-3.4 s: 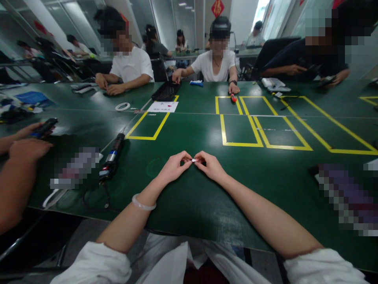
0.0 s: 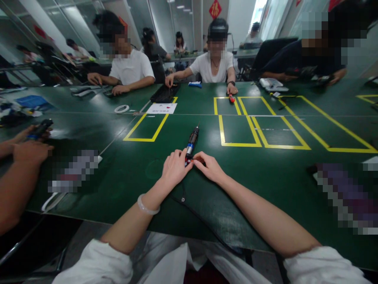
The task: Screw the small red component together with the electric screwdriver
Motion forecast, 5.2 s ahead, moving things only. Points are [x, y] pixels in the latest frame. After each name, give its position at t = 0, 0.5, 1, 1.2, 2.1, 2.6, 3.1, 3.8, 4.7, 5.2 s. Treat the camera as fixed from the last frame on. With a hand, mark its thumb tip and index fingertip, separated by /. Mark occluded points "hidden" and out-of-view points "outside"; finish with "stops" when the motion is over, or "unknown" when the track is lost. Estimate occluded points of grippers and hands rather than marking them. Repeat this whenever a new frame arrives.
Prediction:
black and blue electric screwdriver: [191, 146] [160, 153] [116, 154] [115, 155] [113, 157] stops
small red component: [189, 162] [151, 173] [125, 172] [112, 172] [194, 159] stops
left hand: [193, 162]/[187, 150] [158, 172]/[153, 159] [116, 171]/[111, 163] [115, 172]/[109, 169] [193, 159]/[193, 155] [194, 161]/[194, 157] [193, 163]/[194, 158] [194, 164]/[195, 158] [192, 160]/[193, 159] [183, 159]/[185, 153]

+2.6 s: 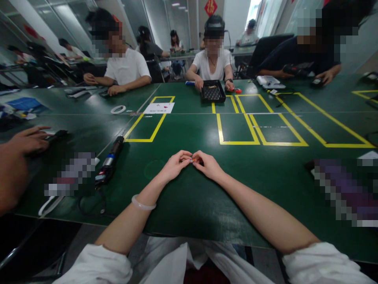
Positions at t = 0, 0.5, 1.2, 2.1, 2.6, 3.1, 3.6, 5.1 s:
black and blue electric screwdriver: [110, 159] [110, 159] [110, 159] [110, 159] [110, 159] [109, 158] [116, 155] [189, 145]
left hand: [192, 161]/[193, 156] [192, 163]/[193, 157] [193, 163]/[193, 157] [190, 159]/[192, 158] [182, 159]/[183, 152] [112, 175]/[109, 164] [125, 172]/[118, 163] [193, 164]/[188, 150]

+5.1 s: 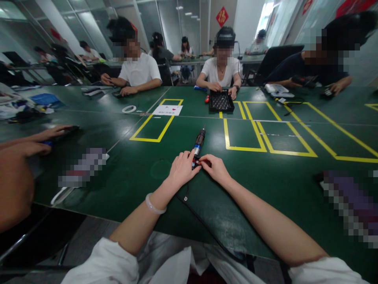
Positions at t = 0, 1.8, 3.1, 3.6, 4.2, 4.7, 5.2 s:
black and blue electric screwdriver: [198, 147] [119, 154] [128, 155] stops
left hand: [199, 166]/[196, 152] [119, 167]/[118, 167] [198, 163]/[198, 160] stops

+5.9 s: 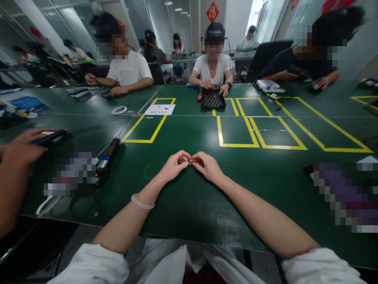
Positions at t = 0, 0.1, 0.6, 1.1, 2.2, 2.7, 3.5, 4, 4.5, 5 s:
black and blue electric screwdriver: [106, 160] [106, 160] [106, 160] [106, 160] [106, 160] [106, 160] [136, 151] [191, 144] stops
left hand: [190, 163]/[191, 160] [190, 163]/[191, 160] [191, 162]/[192, 159] [191, 163]/[192, 158] [190, 162]/[192, 158] [127, 164]/[122, 155] [144, 168]/[137, 159] [190, 164]/[187, 150] [192, 165]/[189, 151] [192, 162]/[187, 149]

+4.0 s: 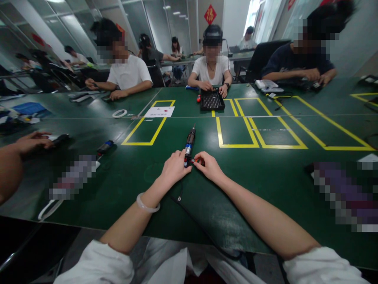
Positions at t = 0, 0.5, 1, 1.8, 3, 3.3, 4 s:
black and blue electric screwdriver: [189, 147] [188, 149] [188, 149] [126, 164] [110, 164] stops
small red component: [193, 161] [192, 163] [189, 161] [119, 181] [191, 159] [192, 162] [190, 162]
left hand: [190, 166]/[186, 152] [192, 167]/[189, 152] [192, 163]/[187, 151] [125, 180]/[120, 168] [188, 161]/[190, 154] [191, 165]/[191, 158] [190, 165]/[191, 161]
right hand: [195, 164]/[195, 161] [194, 164]/[195, 163] [195, 162]/[192, 162] [192, 169]/[189, 169] [193, 167]/[190, 157] [193, 166]/[192, 163] [193, 166]/[191, 162]

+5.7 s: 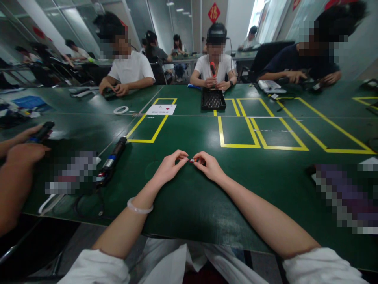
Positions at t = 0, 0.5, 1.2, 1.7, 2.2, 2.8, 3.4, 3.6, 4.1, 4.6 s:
black and blue electric screwdriver: [112, 160] [127, 156] [144, 151] [185, 147] [188, 149] [188, 150] [184, 148] [169, 152] [116, 157] [113, 156]
small red component: [192, 160] [192, 161] [191, 162] [192, 163] [191, 163] [190, 164] [180, 167] [164, 170] hidden hidden

